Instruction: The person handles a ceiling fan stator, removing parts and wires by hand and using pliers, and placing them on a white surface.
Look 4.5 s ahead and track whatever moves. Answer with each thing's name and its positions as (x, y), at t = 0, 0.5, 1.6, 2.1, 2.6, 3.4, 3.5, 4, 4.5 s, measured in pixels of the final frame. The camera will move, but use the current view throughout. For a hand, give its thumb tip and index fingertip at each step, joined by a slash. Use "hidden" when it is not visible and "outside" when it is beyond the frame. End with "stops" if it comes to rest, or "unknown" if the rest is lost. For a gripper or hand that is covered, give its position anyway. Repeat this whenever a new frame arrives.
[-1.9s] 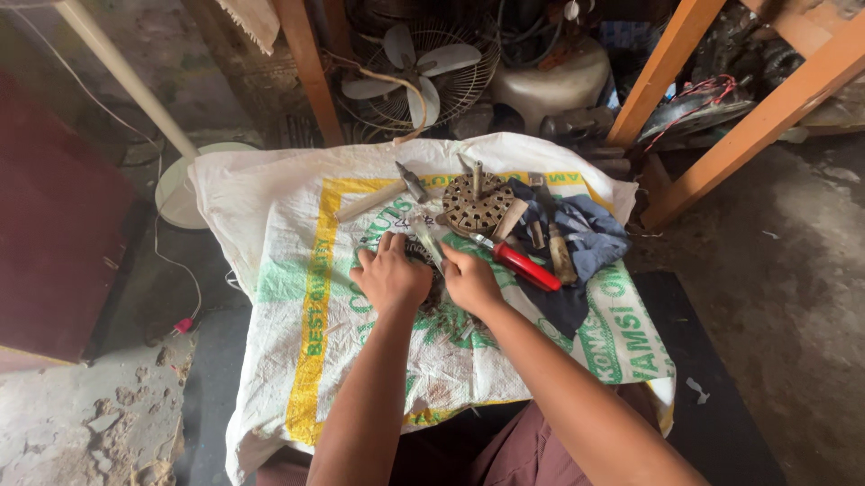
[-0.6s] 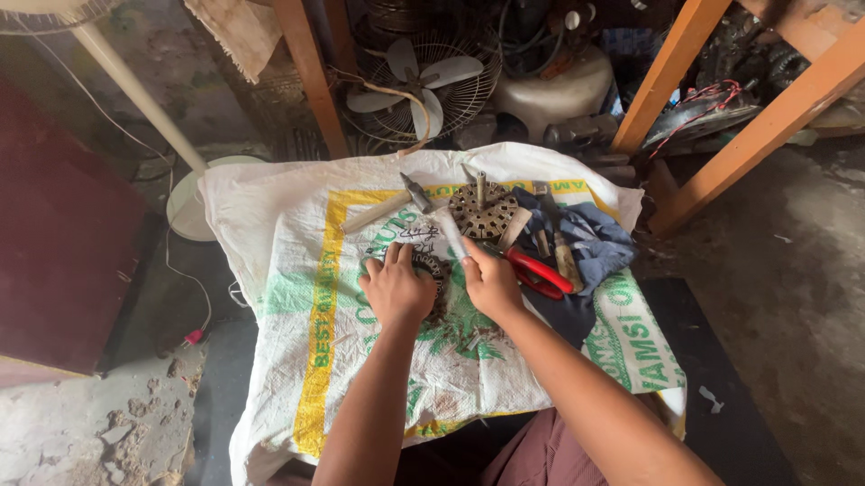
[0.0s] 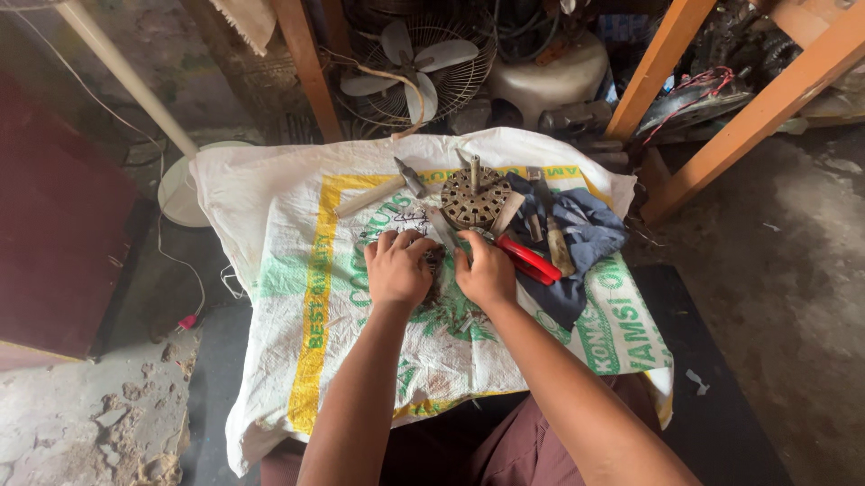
left hand: (420, 259)/(433, 244) (420, 261)/(430, 247) (429, 249)/(404, 243) (418, 243)/(415, 231) (437, 251)/(419, 249) (408, 244)/(413, 238) (408, 250)/(410, 240) (417, 260)/(430, 250) (409, 256)/(396, 225)

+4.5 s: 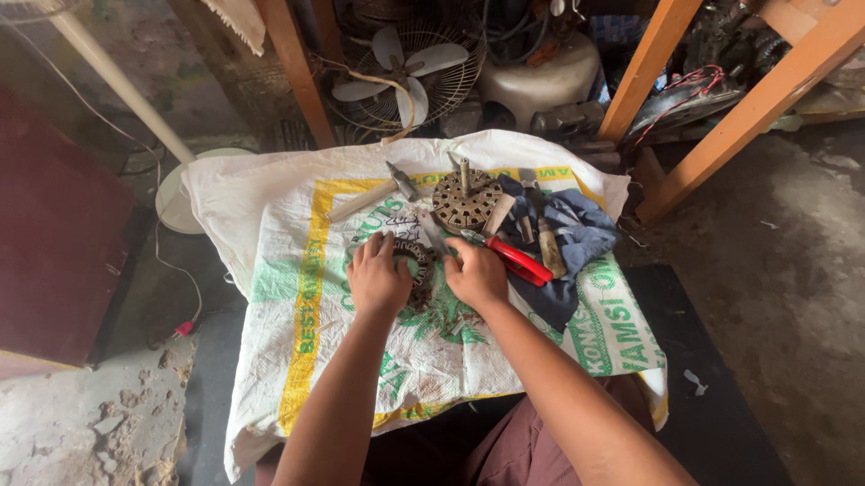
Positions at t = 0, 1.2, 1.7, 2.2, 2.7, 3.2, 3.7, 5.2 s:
flat metal file: (435, 238) (419, 235) (417, 233) (424, 248) (430, 255) (418, 232) (414, 232) (422, 234)
left hand: (402, 259)/(389, 229) (400, 264)/(389, 230) (400, 264)/(387, 231) (402, 266)/(388, 234) (400, 269)/(390, 236) (397, 265)/(389, 235) (402, 269)/(386, 231) (437, 293)/(389, 230)
right hand: (447, 257)/(447, 242) (430, 250)/(429, 233) (428, 250)/(428, 234) (433, 261)/(432, 243) (442, 276)/(442, 255) (430, 249)/(427, 232) stops

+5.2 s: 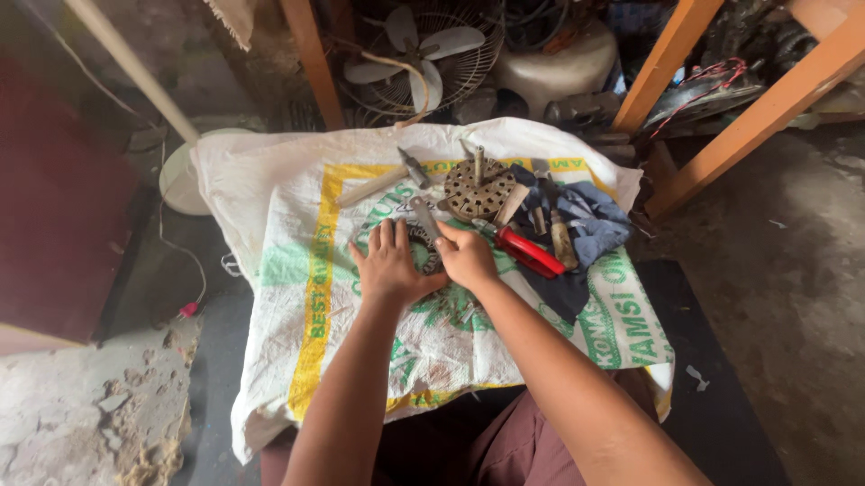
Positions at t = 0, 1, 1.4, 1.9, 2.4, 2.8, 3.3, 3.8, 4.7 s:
flat metal file: (428, 223) (427, 229) (433, 241) (423, 225) (435, 238) (422, 224) (435, 239) (434, 235) (428, 229)
left hand: (444, 283)/(396, 218) (442, 275)/(391, 218) (439, 277)/(392, 218) (442, 273)/(391, 218) (441, 276)/(391, 216) (446, 293)/(394, 217) (444, 300)/(393, 220) (445, 297)/(393, 217) (443, 291)/(393, 217)
right hand: (436, 240)/(437, 219) (438, 246)/(439, 227) (442, 249)/(441, 232) (434, 234)/(434, 217) (449, 254)/(446, 235) (437, 237)/(434, 219) (448, 260)/(448, 242) (445, 251)/(445, 233) (437, 237)/(436, 221)

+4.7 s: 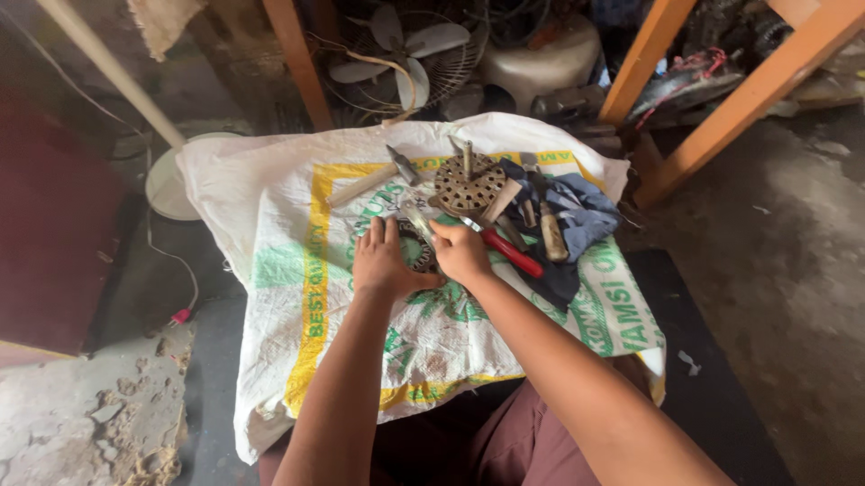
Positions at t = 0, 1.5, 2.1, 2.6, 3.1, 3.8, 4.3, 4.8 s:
right hand: (431, 233)/(429, 218) (432, 235)/(429, 218) (435, 236)/(431, 217) (435, 236)/(430, 219) (432, 232)/(428, 216) (433, 236)/(429, 220) (441, 244)/(438, 225) (444, 251)/(441, 232)

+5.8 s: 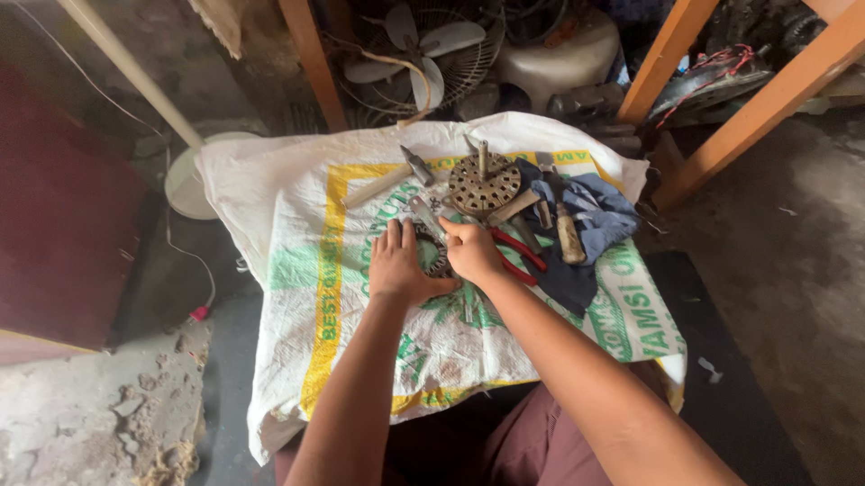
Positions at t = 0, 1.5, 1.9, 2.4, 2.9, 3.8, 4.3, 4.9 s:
flat metal file: (430, 221) (459, 223) stops
left hand: (455, 288)/(402, 215) (460, 294)/(415, 214) (463, 274)/(433, 219) (454, 257)/(432, 223) (454, 256)/(436, 223) (455, 254)/(437, 219) (463, 265)/(418, 210) (455, 269)/(417, 218)
right hand: (451, 237)/(443, 220) (475, 236)/(471, 219) (469, 240)/(466, 221) stops

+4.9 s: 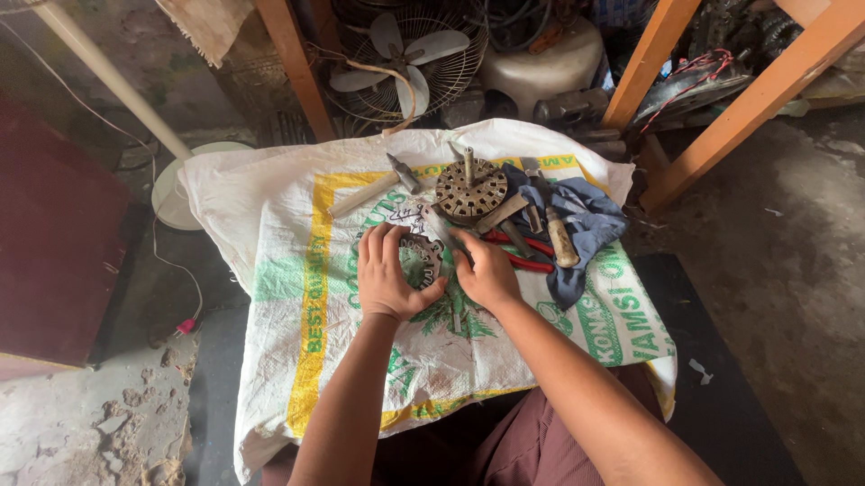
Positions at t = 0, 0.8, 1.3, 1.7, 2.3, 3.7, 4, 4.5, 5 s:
flat metal file: (442, 231) (440, 224) (435, 236) (435, 235) (430, 239) (426, 234) (428, 236) (431, 240) (422, 228)
left hand: (442, 278)/(402, 228) (445, 277)/(409, 231) (433, 255)/(399, 225) (420, 256)/(401, 228) (415, 260)/(404, 231) stops
right hand: (455, 253)/(452, 231) (465, 243)/(461, 217) (458, 255)/(452, 232) (451, 254)/(445, 228) (445, 260)/(442, 235) (436, 251)/(435, 230) (438, 250)/(439, 231) (441, 255)/(443, 235) (435, 247)/(429, 221)

